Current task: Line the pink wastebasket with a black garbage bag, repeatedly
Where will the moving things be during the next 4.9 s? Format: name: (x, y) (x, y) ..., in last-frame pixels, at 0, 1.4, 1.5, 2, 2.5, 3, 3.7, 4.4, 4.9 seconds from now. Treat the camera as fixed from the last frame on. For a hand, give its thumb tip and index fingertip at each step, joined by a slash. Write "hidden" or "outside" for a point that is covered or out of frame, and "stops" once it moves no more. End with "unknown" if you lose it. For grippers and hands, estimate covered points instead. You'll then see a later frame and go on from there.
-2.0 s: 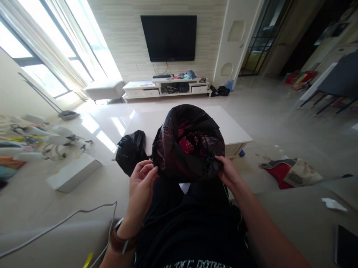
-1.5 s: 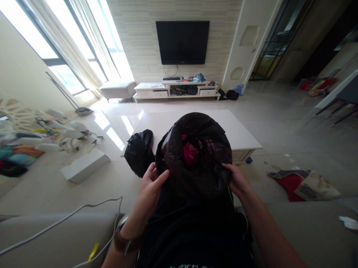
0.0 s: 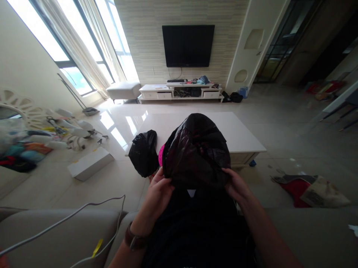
pink wastebasket: (190, 155) (183, 151) (183, 151) (189, 148) (186, 151) (183, 154) (185, 156) (188, 159) (185, 161)
black garbage bag liner: (196, 151) (191, 147) (190, 147) (191, 146) (185, 150) (182, 153) (184, 154) (188, 159) (185, 161)
left hand: (174, 178)/(171, 165) (181, 183)/(176, 173) (178, 180)/(174, 171) (169, 174)/(160, 161) (172, 180)/(176, 180) (167, 178)/(168, 179) (163, 179)/(163, 181) (159, 184)/(161, 187) (159, 184)/(160, 188)
right hand: (220, 169)/(218, 167) (211, 173)/(212, 170) (211, 174)/(212, 170) (211, 173)/(214, 172) (216, 168)/(214, 172) (209, 173)/(210, 172) (221, 167)/(219, 162) (234, 162)/(232, 161) (238, 164)/(241, 159)

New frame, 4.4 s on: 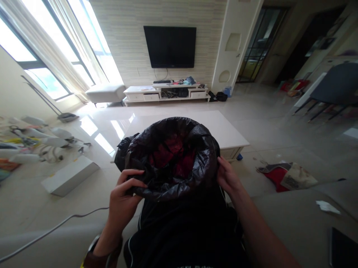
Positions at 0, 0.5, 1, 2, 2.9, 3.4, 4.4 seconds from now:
pink wastebasket: (172, 159) (170, 161) (177, 156) (167, 151) (167, 157) (169, 159) (171, 162)
black garbage bag liner: (172, 159) (170, 162) (176, 155) (167, 150) (167, 157) (168, 159) (170, 162)
left hand: (144, 187)/(145, 190) (143, 187)/(144, 191) (145, 182)/(139, 167) (144, 182)/(140, 184) (139, 186)/(136, 190) stops
right hand: (216, 157)/(216, 156) (221, 159)/(223, 154) (211, 174)/(207, 175) (213, 161)/(216, 160) (216, 161)/(207, 164) unknown

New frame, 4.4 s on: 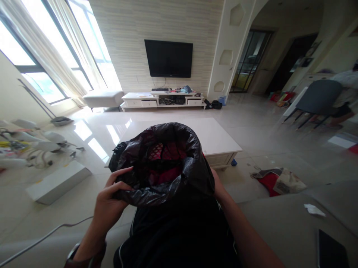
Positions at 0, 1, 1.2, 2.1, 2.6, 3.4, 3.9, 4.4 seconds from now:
pink wastebasket: (166, 165) (171, 159) (165, 160) (155, 154) (153, 154) (161, 161) (162, 174) (162, 178)
black garbage bag liner: (166, 165) (167, 158) (160, 158) (153, 155) (150, 154) (159, 161) (161, 175) (161, 179)
left hand: (135, 190)/(132, 194) (154, 181)/(146, 168) (143, 181)/(140, 181) (142, 184)/(141, 186) (139, 185)/(137, 185) (131, 188)/(131, 189) (127, 193)/(119, 198) (124, 196)/(117, 202)
right hand: (198, 173)/(197, 167) (194, 174)/(194, 170) (186, 176)/(188, 174) (188, 165)/(192, 163) (194, 162)/(195, 163) (200, 162)/(191, 166) (202, 163)/(202, 160) (202, 160)/(201, 161)

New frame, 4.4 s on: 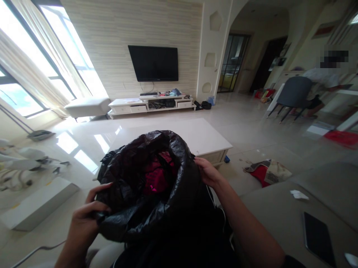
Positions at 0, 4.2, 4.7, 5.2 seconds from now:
pink wastebasket: (154, 183) (159, 167) (170, 140) (166, 138)
black garbage bag liner: (151, 185) (160, 170) (170, 141) (166, 139)
left hand: (113, 208)/(106, 215) (162, 164)/(162, 166) (140, 169)/(140, 168) (152, 189)/(155, 180)
right hand: (191, 161)/(191, 162) (187, 165)/(187, 167) (187, 138)/(189, 139) (179, 135)/(180, 134)

